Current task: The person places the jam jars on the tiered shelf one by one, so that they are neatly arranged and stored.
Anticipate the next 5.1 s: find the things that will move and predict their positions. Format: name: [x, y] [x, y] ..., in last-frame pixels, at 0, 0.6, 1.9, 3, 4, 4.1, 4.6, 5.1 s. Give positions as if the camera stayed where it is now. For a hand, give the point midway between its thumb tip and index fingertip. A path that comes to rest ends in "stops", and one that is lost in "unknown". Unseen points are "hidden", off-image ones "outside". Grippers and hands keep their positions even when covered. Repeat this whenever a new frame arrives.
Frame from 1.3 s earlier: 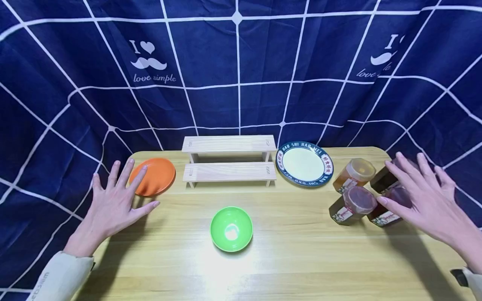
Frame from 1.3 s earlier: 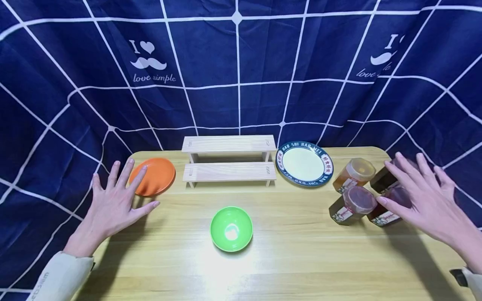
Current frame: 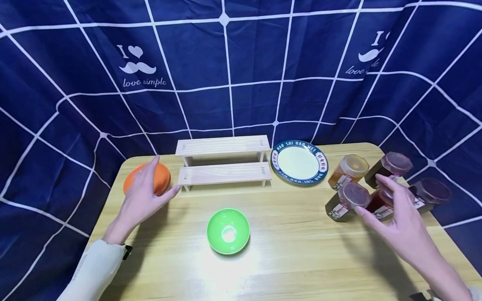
dark brown jam jar: [347, 202] [347, 202] [324, 206] [255, 148] [210, 133] stops
left hand: [173, 171] [187, 168] [197, 163] stops
right hand: [376, 193] [362, 199] [335, 200] [267, 141] [219, 125] [218, 125] [216, 123] [230, 123]

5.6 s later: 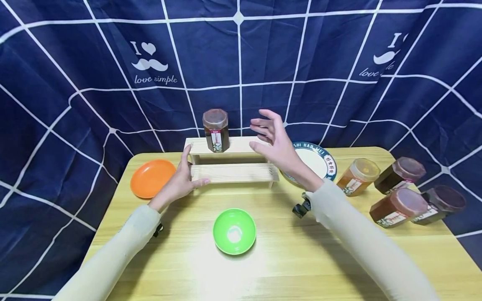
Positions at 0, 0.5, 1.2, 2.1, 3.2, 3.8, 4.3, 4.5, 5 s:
red jam jar: [398, 208] [398, 208] [398, 208] [398, 208] [399, 208] [398, 209] [397, 211] [394, 211] [377, 203]
right hand: [262, 125] [299, 131] [361, 165] [433, 196] [415, 206] [415, 206] [413, 208] [411, 207] [394, 199]

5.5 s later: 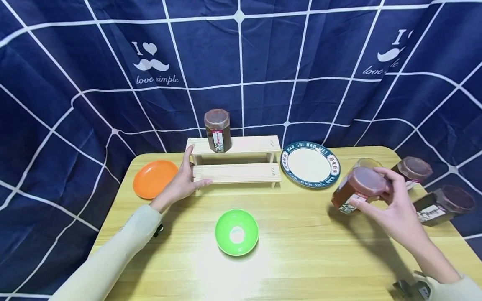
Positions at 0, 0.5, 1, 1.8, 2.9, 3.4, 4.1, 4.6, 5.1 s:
red jam jar: [358, 190] [334, 174] [310, 158] [274, 140] [255, 130] stops
right hand: [374, 187] [348, 169] [322, 151] [283, 131] [262, 121] [270, 123] [305, 132] [340, 146] [376, 158]

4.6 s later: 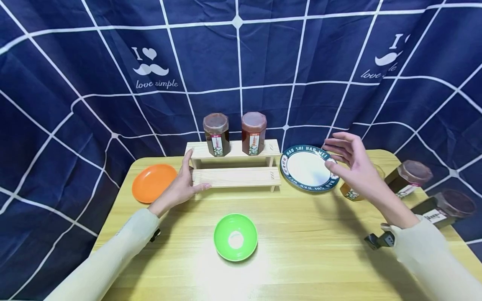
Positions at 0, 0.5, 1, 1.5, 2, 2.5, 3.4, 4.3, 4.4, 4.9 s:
yellow jam jar: [359, 183] [359, 183] [359, 183] [363, 181] [362, 181] [362, 182] [348, 187] [285, 172] [277, 170] [244, 167]
left hand: [207, 166] [207, 166] [207, 166] [207, 166] [207, 166] [208, 166] [205, 169] [199, 169] stops
right hand: [338, 149] [375, 161] [386, 172] [381, 179] [377, 179] [378, 180] [365, 184] [298, 167] [290, 165] [254, 161]

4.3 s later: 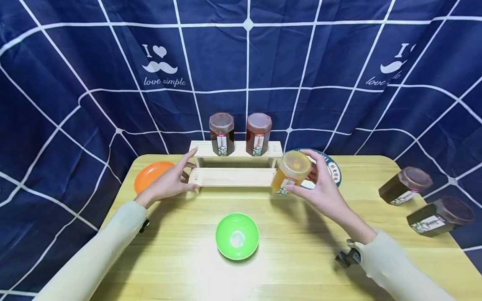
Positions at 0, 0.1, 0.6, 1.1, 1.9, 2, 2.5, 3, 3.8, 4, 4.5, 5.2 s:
yellow jam jar: [291, 173] [283, 171] [250, 167] [219, 165] [207, 167] stops
right hand: [303, 169] [295, 167] [259, 162] [228, 161] [215, 162] [214, 162] [214, 161] [214, 160] [237, 166] [251, 166] [295, 170] [398, 178]

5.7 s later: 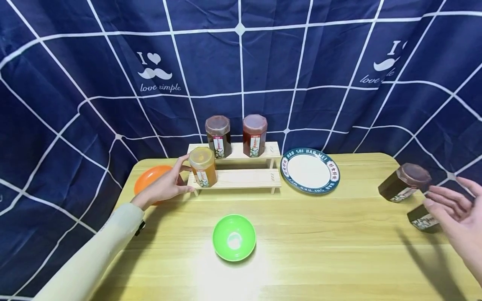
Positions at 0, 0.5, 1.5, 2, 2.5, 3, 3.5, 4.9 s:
dark purple jam jar: [432, 215] [432, 215] [437, 221] [402, 219] [362, 205] [312, 192] [275, 181] [239, 167]
right hand: [455, 192] [472, 197] [445, 215] [414, 213] [371, 203] [316, 186] [281, 175] [247, 163]

